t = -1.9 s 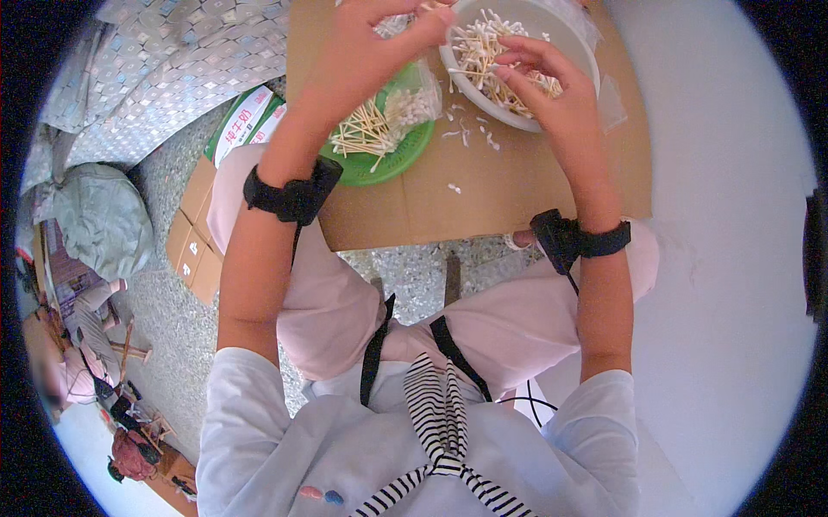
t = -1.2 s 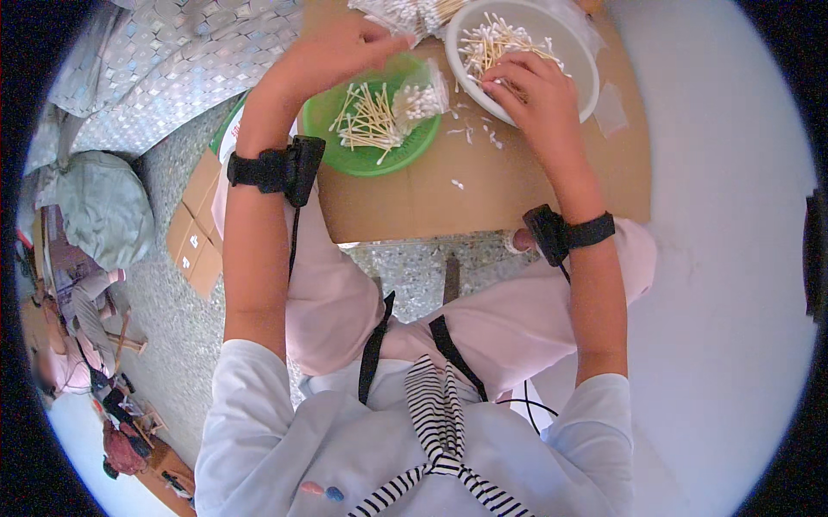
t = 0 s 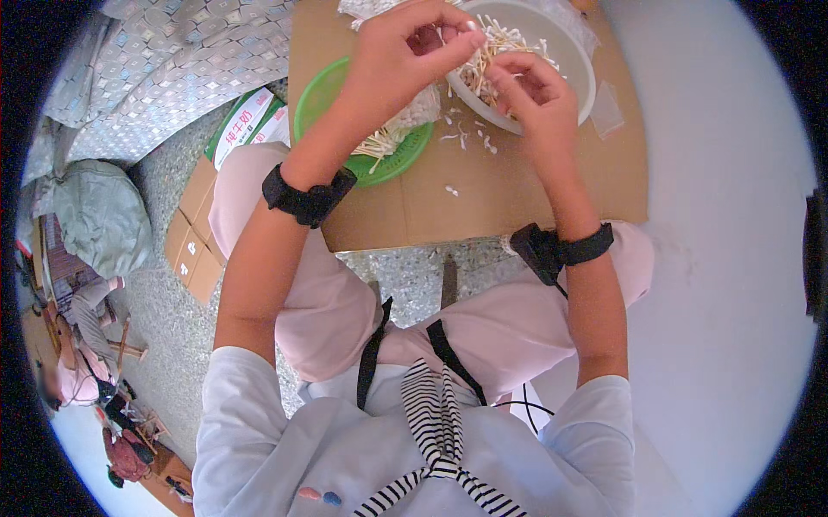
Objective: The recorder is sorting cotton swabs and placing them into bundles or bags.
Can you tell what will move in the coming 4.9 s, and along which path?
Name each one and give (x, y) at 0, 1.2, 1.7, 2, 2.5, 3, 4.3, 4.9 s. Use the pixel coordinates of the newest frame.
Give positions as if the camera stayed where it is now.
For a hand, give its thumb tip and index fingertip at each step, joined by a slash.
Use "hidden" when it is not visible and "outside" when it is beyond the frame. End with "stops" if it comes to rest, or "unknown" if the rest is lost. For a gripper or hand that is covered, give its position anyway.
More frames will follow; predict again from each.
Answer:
wooden cotton swab: (481, 45) (520, 53) (515, 68) (514, 53) (527, 58) (457, 84) hidden hidden
left hand: (477, 47)/(468, 40) (491, 63)/(486, 55) (501, 87)/(492, 76) (489, 63)/(476, 56) (492, 65)/(485, 37) (415, 116)/(429, 77) (483, 110)/(474, 91) (454, 124)/(454, 42)
right hand: (486, 77)/(485, 69) (533, 59)/(545, 32) (520, 68)/(531, 35) (534, 61)/(549, 32) (542, 67)/(543, 43) (476, 85)/(477, 71) (501, 99)/(487, 93) (542, 114)/(542, 95)

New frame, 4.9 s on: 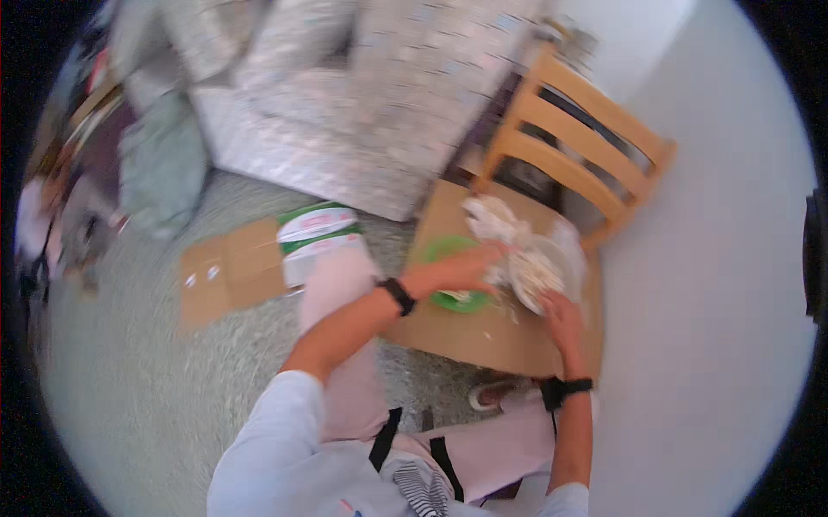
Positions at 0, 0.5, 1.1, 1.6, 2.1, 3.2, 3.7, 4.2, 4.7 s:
wooden cotton swab: hidden hidden hidden (567, 280) (582, 283) (534, 287) (526, 274) (514, 279) (521, 284)
left hand: (496, 299)/(517, 249) (506, 301)/(523, 254) (517, 301)/(534, 261) (527, 287)/(528, 266) (526, 272)/(530, 260) (521, 291)/(520, 287) (512, 276)/(513, 269) (496, 304)/(522, 251) (501, 305)/(530, 264)
right hand: (546, 310)/(548, 298) (548, 294)/(557, 263) (530, 309)/(550, 273) (556, 287)/(560, 278) (566, 288)/(571, 275) (539, 285)/(538, 280) stops

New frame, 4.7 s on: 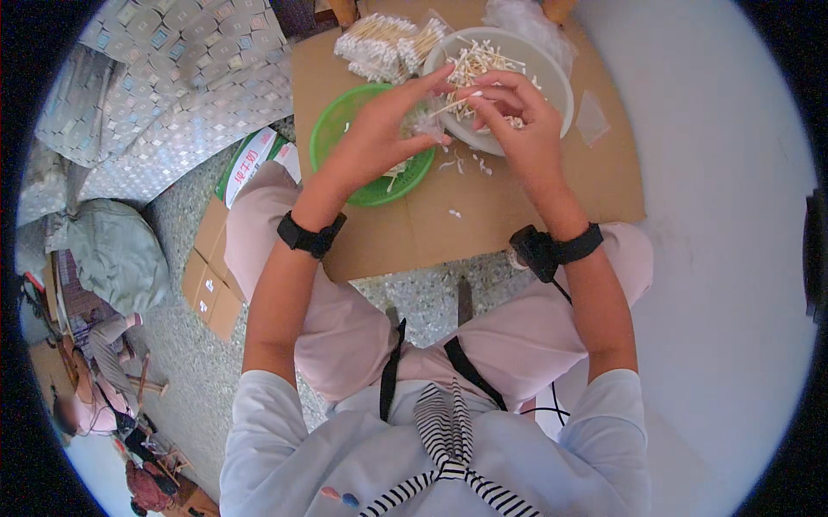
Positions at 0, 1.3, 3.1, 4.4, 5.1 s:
left hand: (443, 146)/(452, 69) (398, 129)/(407, 57) (350, 57)/(356, 25) (372, 74)/(380, 58) (361, 70)/(372, 50)
right hand: (474, 99)/(468, 87) (454, 84)/(471, 48) (443, 38)/(440, 27) (403, 71)/(407, 58) (390, 62)/(393, 49)

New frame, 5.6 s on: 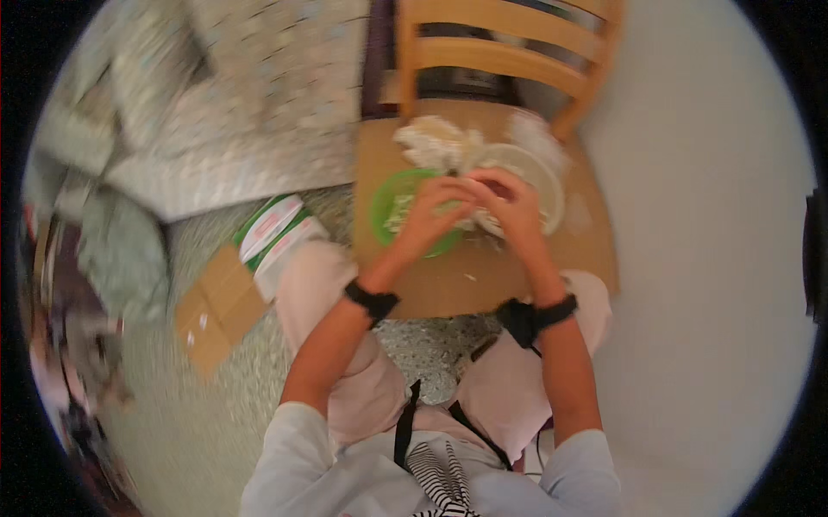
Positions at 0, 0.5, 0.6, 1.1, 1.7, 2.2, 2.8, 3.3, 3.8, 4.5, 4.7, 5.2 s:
wooden cotton swab: hidden (476, 180) (477, 183) (474, 177) (519, 170) (479, 191) hidden hidden hidden hidden hidden hidden
wooden cotton swab: hidden (528, 270) (528, 270) (528, 270) (528, 270) (528, 270) (528, 270) (542, 270) (542, 206) (474, 217) (493, 200) (471, 212)
left hand: (464, 212)/(466, 200) (457, 185)/(457, 180) (457, 186)/(459, 182) (449, 188)/(448, 176) (467, 202)/(463, 166) (463, 220)/(463, 180) (458, 192)/(450, 172) (458, 184)/(454, 177) (484, 209)/(485, 189) (482, 237)/(478, 223) (470, 220)/(469, 210) (472, 210)/(469, 201)
right hand: (466, 185)/(462, 178) (496, 188)/(496, 184) (494, 192)/(493, 186) (493, 184)/(488, 172) (519, 179)/(514, 167) (490, 188)/(490, 177) (552, 195)/(553, 190) (543, 242)/(551, 239) (571, 194)/(569, 189) (480, 215)/(475, 205) (498, 201)/(495, 194) (464, 231)/(464, 226)

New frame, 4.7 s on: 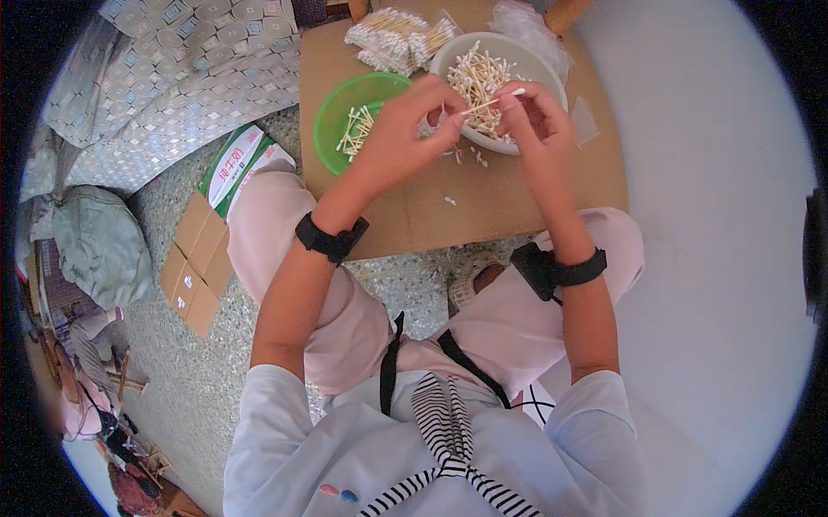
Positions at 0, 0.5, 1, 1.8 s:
wooden cotton swab: (489, 103) (459, 119) (476, 95) (470, 108)
left hand: (458, 128)/(457, 115) (461, 116)/(456, 105) (449, 100)/(452, 88) (445, 144)/(440, 73)
right hand: (496, 105)/(492, 96) (452, 142)/(452, 136) (497, 102)/(484, 95) (488, 106)/(481, 93)

